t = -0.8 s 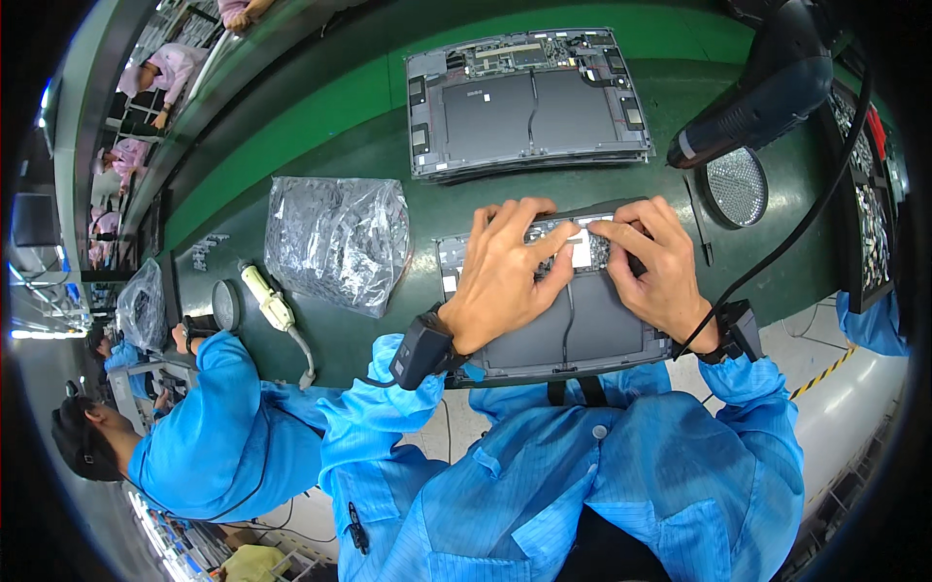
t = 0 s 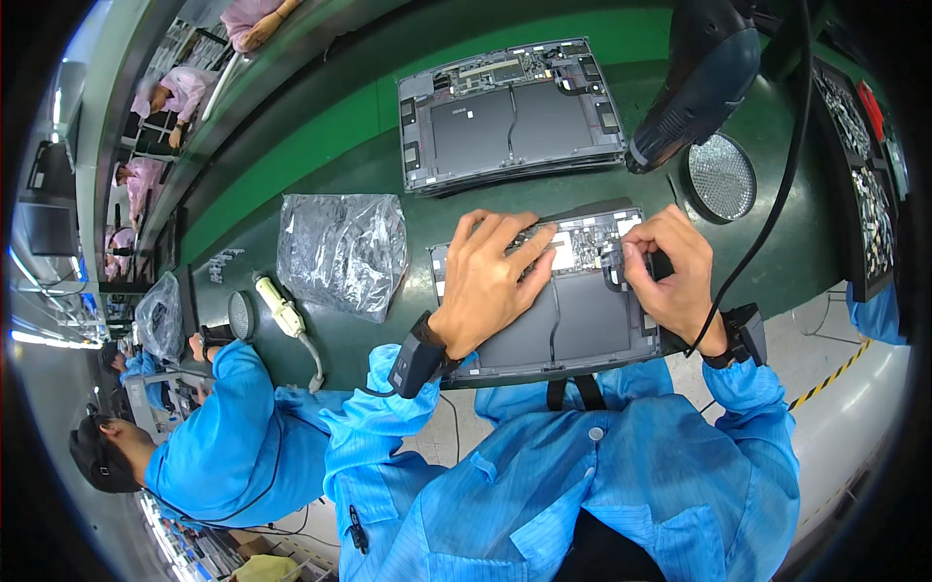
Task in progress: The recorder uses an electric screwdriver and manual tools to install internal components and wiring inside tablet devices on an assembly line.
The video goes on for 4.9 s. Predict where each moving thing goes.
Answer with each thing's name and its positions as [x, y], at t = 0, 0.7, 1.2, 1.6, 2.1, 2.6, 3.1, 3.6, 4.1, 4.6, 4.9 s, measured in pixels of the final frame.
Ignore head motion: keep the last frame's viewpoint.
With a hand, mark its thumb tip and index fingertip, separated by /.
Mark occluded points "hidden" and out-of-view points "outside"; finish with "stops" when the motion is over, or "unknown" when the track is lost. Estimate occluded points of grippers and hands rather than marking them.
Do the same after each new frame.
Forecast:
open gray tablet chassis: [545, 294] [545, 294] [545, 294] [537, 292] [518, 288] [517, 286] [519, 285] [529, 297] [522, 304] stops
black tweezers: [676, 196] [676, 196] [676, 196] [676, 196] [676, 196] [676, 196] [676, 196] [681, 206] [661, 249] [584, 221] [584, 233]
left hand: [545, 252]/[550, 229] [545, 253]/[551, 230] [449, 251]/[454, 238] [450, 295]/[449, 271] [408, 282]/[422, 277] [408, 282]/[420, 277] [411, 284]/[424, 279] [441, 306]/[419, 267] [501, 279]/[504, 254] [532, 282]/[538, 240] [535, 283]/[541, 239]
right hand: [630, 250]/[634, 246] [637, 253]/[641, 250] [671, 247]/[676, 239] [645, 267]/[642, 244] [634, 255]/[630, 251] [634, 255]/[631, 253] [636, 254]/[631, 254] [702, 227]/[706, 212] [650, 246]/[648, 229] [566, 233]/[572, 227] [580, 236]/[567, 227]

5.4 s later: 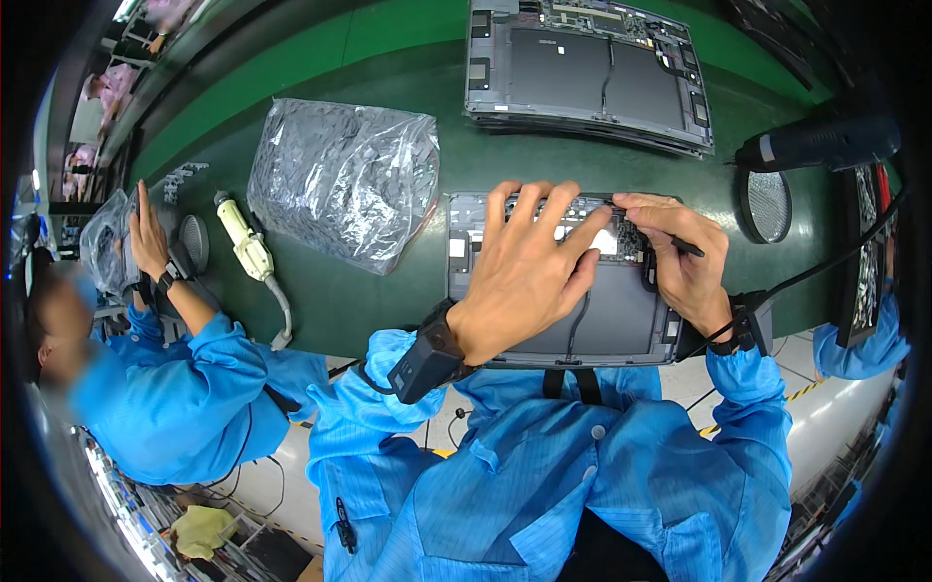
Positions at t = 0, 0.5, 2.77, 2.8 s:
right hand: [642, 226]/[629, 211] [644, 220]/[631, 210] [659, 225]/[647, 204] [659, 225]/[647, 204]

